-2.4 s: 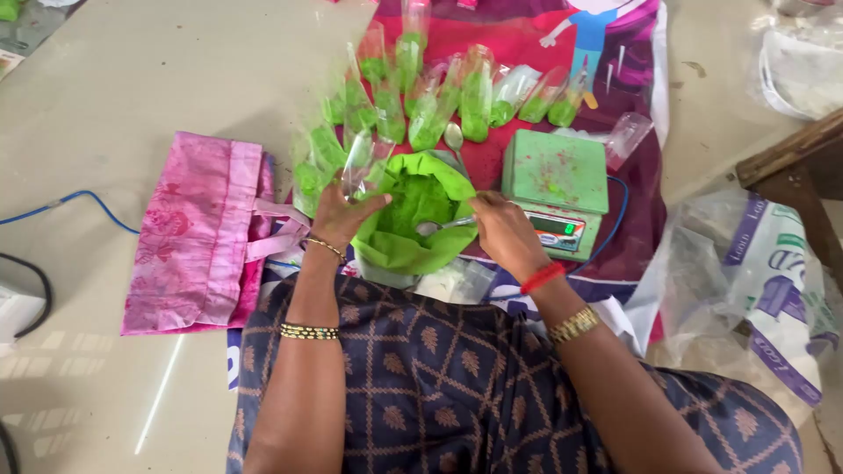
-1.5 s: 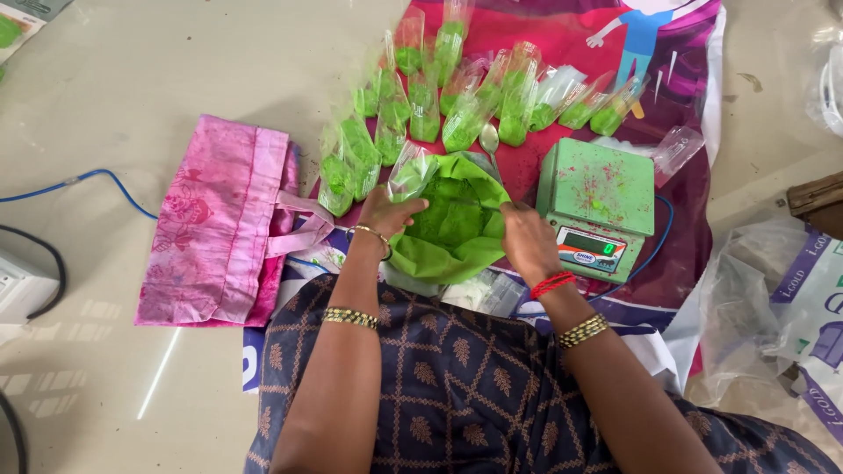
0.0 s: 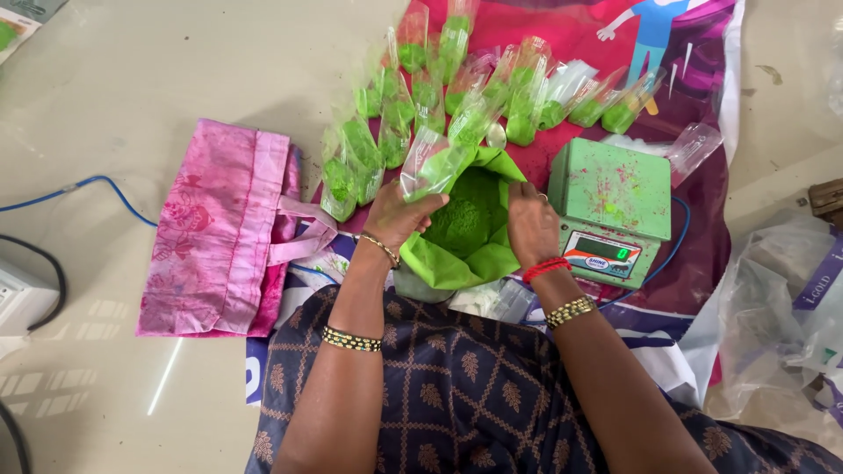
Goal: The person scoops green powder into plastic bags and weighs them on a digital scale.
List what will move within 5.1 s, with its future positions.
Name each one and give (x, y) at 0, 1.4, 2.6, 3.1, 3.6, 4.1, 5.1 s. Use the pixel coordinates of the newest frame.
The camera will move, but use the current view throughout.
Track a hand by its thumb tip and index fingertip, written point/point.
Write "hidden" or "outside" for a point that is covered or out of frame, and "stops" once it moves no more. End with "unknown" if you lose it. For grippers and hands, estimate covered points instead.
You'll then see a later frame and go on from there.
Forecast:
small clear plastic pouch: (427, 169) (426, 170) (452, 187) (457, 194) (469, 200) (473, 197) (428, 164)
metal spoon: hidden (505, 218) (504, 240) (548, 197) (564, 195) (521, 192) (486, 210)
left hand: (446, 199)/(436, 189) (437, 200)/(425, 178) (458, 220)/(436, 184) (457, 228)/(437, 189) (469, 234)/(450, 190) (485, 228)/(467, 185) (446, 193)/(421, 161)
right hand: (524, 208)/(516, 192) (536, 234)/(528, 222) (527, 245)/(521, 243) (594, 206)/(582, 202) (622, 196)/(607, 195) (566, 198)/(551, 189) (512, 206)/(498, 203)

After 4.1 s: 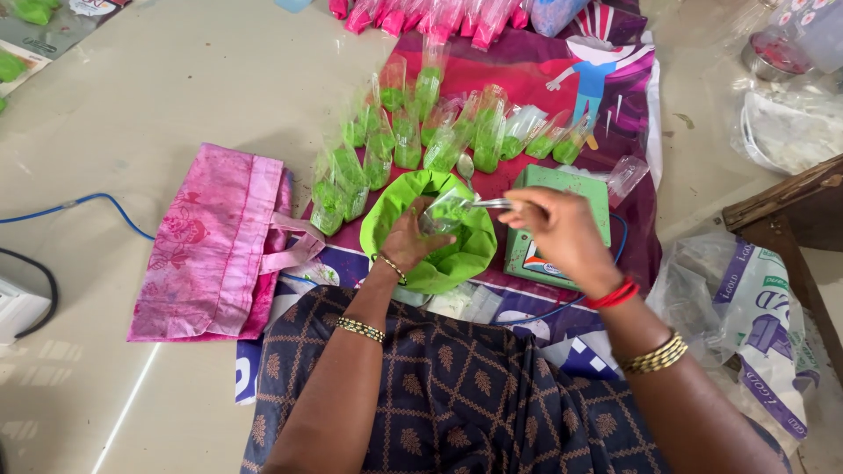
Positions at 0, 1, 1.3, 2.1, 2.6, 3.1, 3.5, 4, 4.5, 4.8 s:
small clear plastic pouch: (445, 215) (407, 186) (409, 188) (432, 210) (450, 215) (435, 203) (422, 196) (425, 195) stops
metal spoon: (483, 204) (456, 230) (456, 249) (522, 193) (506, 193) (483, 173) (481, 225) (477, 248) (499, 229) (506, 230)
left hand: (456, 241)/(440, 205) (423, 210)/(401, 184) (424, 213)/(402, 185) (435, 238)/(415, 200) (457, 246)/(435, 203) (452, 231)/(425, 192) (439, 222)/(425, 189) (440, 221)/(428, 188) (436, 229)/(423, 195) (438, 229)/(423, 195)
right hand: (518, 209)/(507, 202) (479, 226)/(467, 224) (477, 244)/(466, 242) (573, 186)/(566, 186) (553, 182)/(547, 183) (538, 175)/(528, 164) (516, 222)/(506, 216) (507, 244)/(498, 241) (535, 223)/(529, 221) (540, 222)/(534, 222)

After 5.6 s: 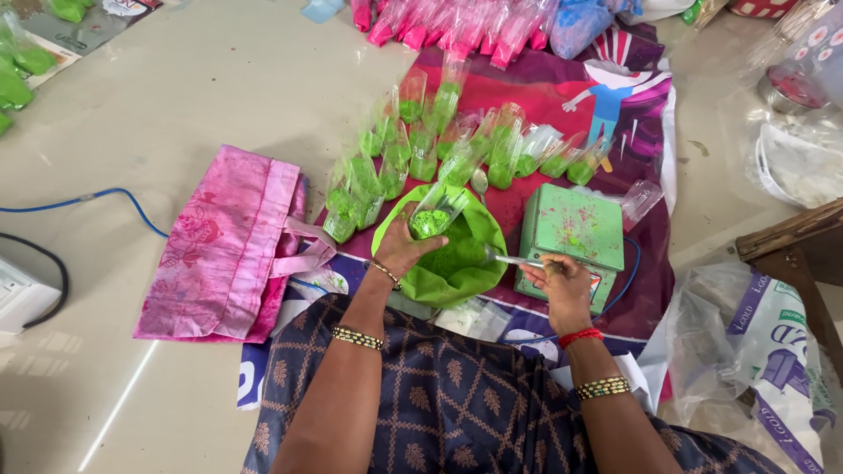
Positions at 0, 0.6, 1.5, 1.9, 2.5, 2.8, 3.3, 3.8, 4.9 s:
small clear plastic pouch: (436, 213) (437, 214) (454, 221) (454, 221) (453, 222) (453, 222) (431, 210) (485, 247) (523, 313)
metal spoon: (514, 259) (517, 249) (506, 207) (507, 213) (514, 213) (517, 215) (490, 251) hidden (461, 255)
left hand: (446, 242)/(434, 209) (447, 244)/(436, 209) (465, 257)/(449, 212) (467, 258)/(441, 212) (467, 258)/(443, 211) (467, 256)/(441, 211) (448, 240)/(446, 213) (494, 284)/(497, 257) (505, 310)/(505, 287)
right hand: (547, 258)/(541, 258) (563, 252)/(554, 253) (555, 201)/(546, 197) (560, 207)/(551, 203) (567, 210)/(557, 207) (571, 216)/(563, 213) (534, 250)/(525, 249) (511, 234)/(513, 229) (554, 303)/(552, 301)

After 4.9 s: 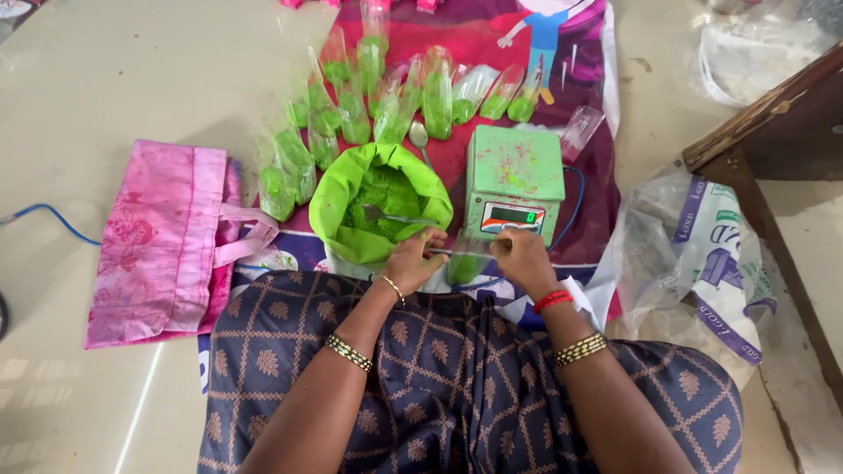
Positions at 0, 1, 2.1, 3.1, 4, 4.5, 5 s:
small clear plastic pouch: (465, 259) (485, 254) (495, 237) (486, 249) (488, 255) (521, 155) (526, 148)
left hand: (445, 259)/(443, 238) (471, 274)/(477, 251) (463, 245)/(477, 237) (452, 250)/(476, 234) (399, 216)/(394, 225) (406, 226)/(404, 225) (398, 215)/(389, 200)
right hand: (494, 245)/(493, 243) (497, 242)/(500, 241) (516, 223)/(518, 227) (515, 223)/(522, 222) (512, 232)/(506, 238) (544, 122)/(551, 122) (603, 186)/(607, 172)

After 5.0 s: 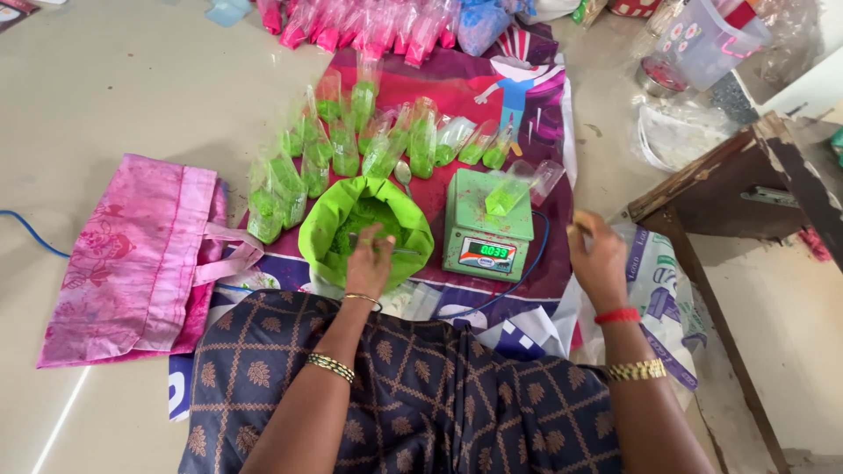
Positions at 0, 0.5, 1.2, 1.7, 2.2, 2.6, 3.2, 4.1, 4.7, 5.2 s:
metal spoon: (386, 242) (386, 242) (386, 242) (386, 242) (386, 242) (386, 242) (386, 242) (374, 223) (389, 232) (412, 231)
left hand: (390, 241)/(381, 228) (371, 249)/(372, 242) (368, 258)/(370, 250) (384, 251)/(380, 245) (421, 241)/(411, 231) (402, 272)/(398, 273) (382, 225)/(374, 215) (327, 221)/(312, 206) (326, 223)/(314, 211) (328, 225)/(316, 214)
right hand: (573, 226)/(576, 215) (635, 285)/(632, 279) (633, 289)/(629, 285) (634, 296)/(627, 290) (606, 286)/(599, 281) (602, 289)/(594, 284) (436, 250)/(431, 243) (397, 224)/(392, 219) (417, 234)/(412, 232) (438, 237)/(432, 234)

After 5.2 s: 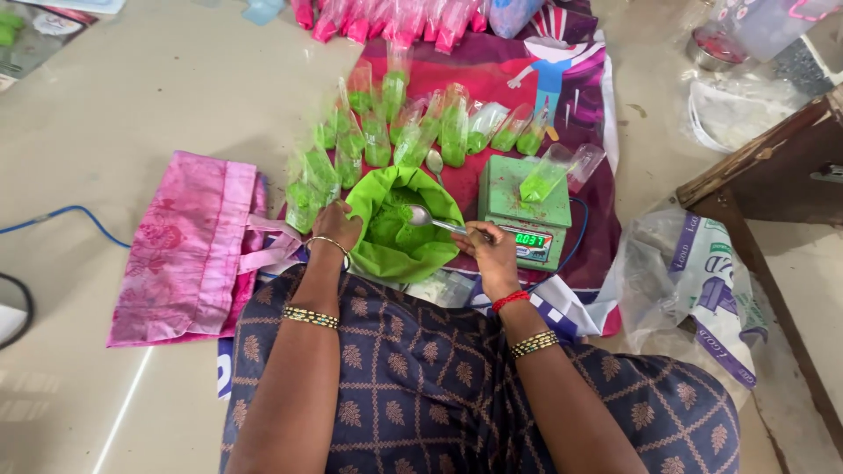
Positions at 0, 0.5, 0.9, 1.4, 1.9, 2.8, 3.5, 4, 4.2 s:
metal spoon: (443, 224) (454, 208) (590, 170) (601, 168) (601, 164) (417, 206) (424, 217) (489, 197) (548, 177)
right hand: (470, 229)/(464, 226) (487, 216)/(482, 215) (624, 189)/(618, 184) (628, 184)/(623, 176) (627, 184)/(624, 173) (440, 207)/(433, 197) (453, 217)/(447, 212) (531, 205)/(526, 204) (588, 193)/(585, 190)

